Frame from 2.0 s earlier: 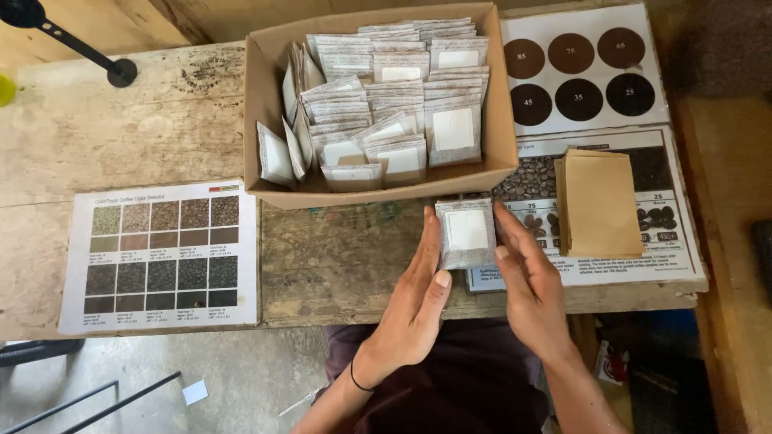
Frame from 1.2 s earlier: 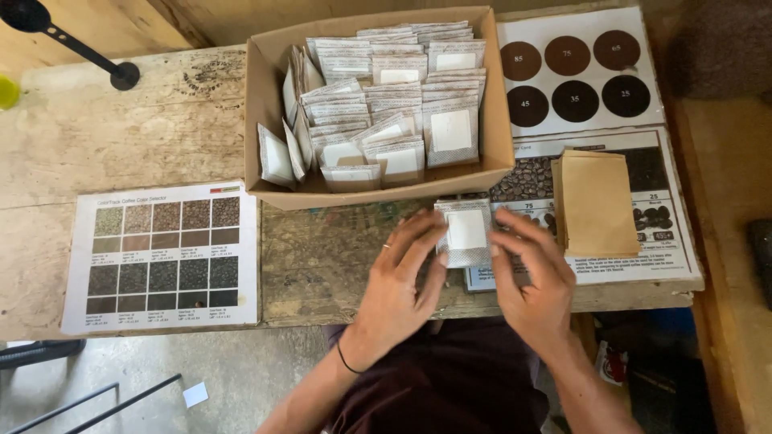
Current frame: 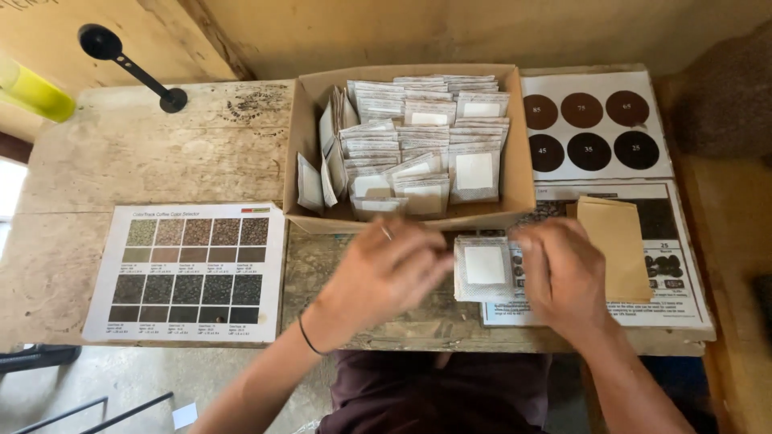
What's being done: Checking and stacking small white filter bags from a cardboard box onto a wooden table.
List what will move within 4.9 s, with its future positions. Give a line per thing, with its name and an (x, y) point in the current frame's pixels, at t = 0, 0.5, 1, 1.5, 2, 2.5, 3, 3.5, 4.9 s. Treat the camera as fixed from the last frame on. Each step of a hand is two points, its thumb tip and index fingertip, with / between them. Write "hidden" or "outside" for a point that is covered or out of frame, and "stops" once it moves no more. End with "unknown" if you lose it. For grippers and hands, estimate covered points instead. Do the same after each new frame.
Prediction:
white filter bag: (421, 198) (426, 194) (432, 189) (428, 175) (451, 152) (454, 166) stops
left hand: (448, 256)/(429, 265) (408, 185)/(408, 189) (414, 186)/(418, 179) (426, 180)/(432, 167) (433, 151)/(423, 154) (466, 135)/(454, 147) (459, 124)/(444, 148) (460, 124)/(457, 141) (463, 127)/(461, 133)
right hand: (522, 237)/(517, 249) (447, 196)/(444, 180) (441, 197)/(448, 178) (441, 162)/(443, 160) (469, 147)/(475, 130) (467, 147)/(475, 131) (472, 142)/(475, 130) (473, 142)/(478, 127) (467, 141)/(466, 150)

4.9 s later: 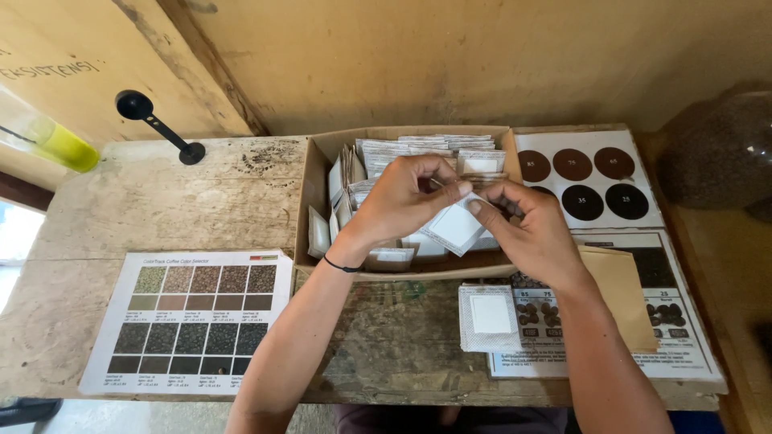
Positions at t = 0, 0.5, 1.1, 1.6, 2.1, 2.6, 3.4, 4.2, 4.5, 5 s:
white filter bag: (457, 224) (457, 218) (462, 215) (459, 228) (460, 220) (460, 204) (466, 207) (464, 214) (466, 207) (469, 207)
left hand: (467, 188)/(464, 192) (459, 171)/(454, 189) (461, 219)/(456, 198) (441, 233)/(450, 219) (442, 219)/(460, 203) (443, 205)/(448, 200) (442, 211)/(439, 208) (438, 213)/(435, 216) (436, 209)/(443, 202) (460, 213)/(448, 233)
right hand: (470, 199)/(469, 207) (473, 200)/(472, 190) (476, 205)/(473, 193) (464, 226)/(469, 220) (480, 200)/(479, 208) (470, 222)/(472, 200) (473, 214)/(478, 195) (488, 190)/(489, 200) (478, 210)/(488, 210) (492, 208)/(488, 206)

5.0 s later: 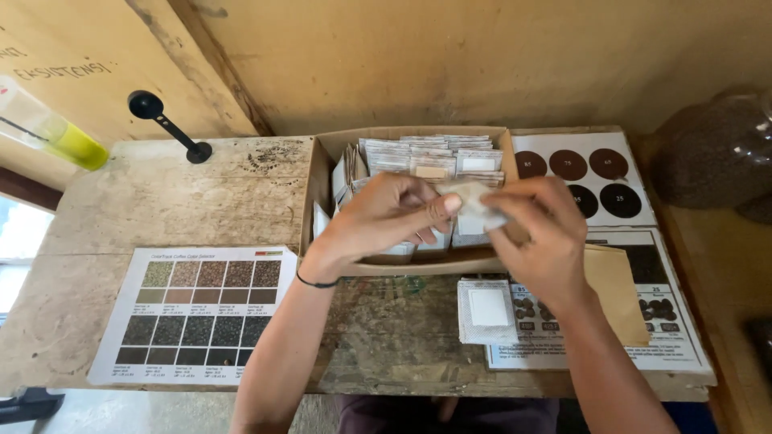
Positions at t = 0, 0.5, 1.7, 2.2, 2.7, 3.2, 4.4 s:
white filter bag: (468, 200) (481, 272) (487, 308) (491, 306) (488, 308) (491, 311) (485, 304)
white filter bag: hidden hidden (433, 242) (433, 242) (433, 242) (433, 242) (443, 215)
left hand: (460, 205)/(448, 226) (468, 269)/(455, 273) (471, 313)/(462, 300) (474, 333)/(462, 284) (476, 351)/(481, 305) (468, 334)/(467, 316) (440, 211)/(430, 210)
right hand: (490, 202)/(486, 200) (507, 286)/(525, 261) (501, 312)/(510, 310) (511, 337)/(516, 290) (504, 349)/(501, 311) (522, 324)/(517, 309) (449, 211)/(455, 199)

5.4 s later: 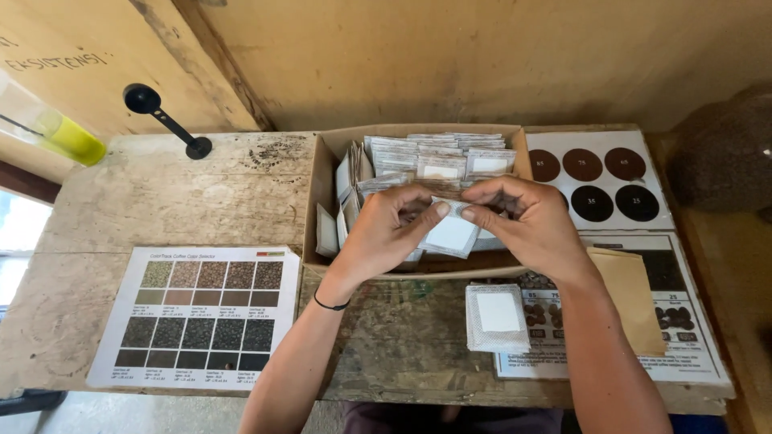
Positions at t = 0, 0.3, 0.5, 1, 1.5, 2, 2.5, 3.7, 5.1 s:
white filter bag: (450, 228) (447, 232) (449, 233) (452, 233) (456, 220) (444, 205) (459, 216) (458, 230) (452, 221)
left hand: (442, 208)/(444, 208) (442, 204)/(449, 204) (447, 206)/(452, 205) (441, 209)/(441, 215) (449, 224)/(443, 207) (433, 213)/(426, 177) (437, 202)/(450, 199) (447, 233)/(448, 217) (433, 203)/(436, 208)
right hand: (464, 212)/(464, 194) (462, 219)/(465, 200) (460, 219)/(463, 199) (459, 216)/(458, 209) (457, 228)/(457, 188) (493, 192)/(470, 177) (462, 220)/(458, 206) (470, 215)/(463, 197) (455, 216)/(460, 182)

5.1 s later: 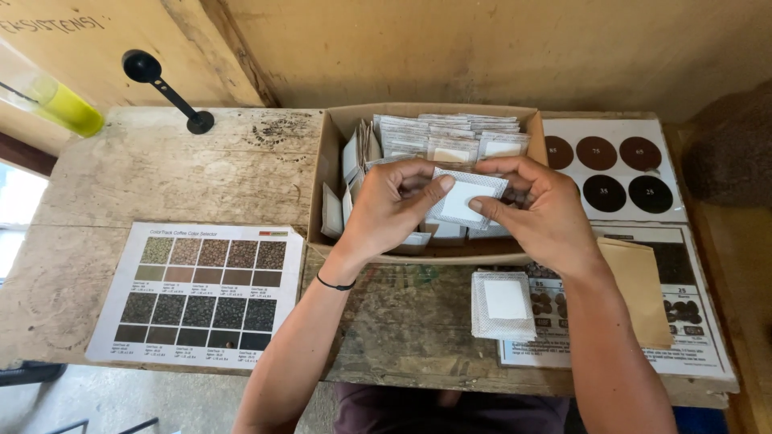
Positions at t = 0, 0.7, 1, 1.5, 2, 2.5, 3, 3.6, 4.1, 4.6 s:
white filter bag: (467, 200) (473, 193) (468, 195) (482, 193) (532, 254) (519, 307) (510, 304) stops
left hand: (447, 181)/(450, 187) (465, 214)/(462, 189) (458, 204)/(445, 205) (452, 195)/(464, 192) (509, 237)/(505, 210) (506, 308)/(486, 296) (493, 299)/(480, 293) (503, 335)/(484, 277) (494, 334)/(477, 283) (473, 329)/(469, 283)
right hand: (470, 196)/(476, 160) (476, 194)/(481, 158) (475, 198)/(481, 166) (487, 173)/(483, 197) (546, 242)/(527, 227) (526, 305)/(557, 287) (519, 295)/(535, 299) (534, 325)/(541, 284) (536, 325)/(542, 286) (559, 329)/(545, 292)

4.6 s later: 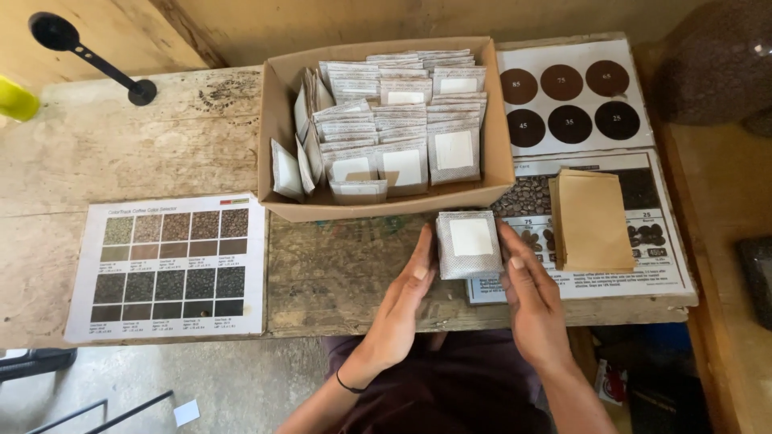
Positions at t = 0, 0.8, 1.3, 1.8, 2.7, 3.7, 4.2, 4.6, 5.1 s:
left hand: (421, 268)/(424, 226) (469, 291)/(477, 267) (462, 277)/(463, 270) (461, 277)/(469, 269) (449, 286)/(468, 271) (458, 287)/(468, 270) stops
right hand: (515, 261)/(504, 228) (487, 271)/(475, 257) (489, 277)/(480, 261) stops

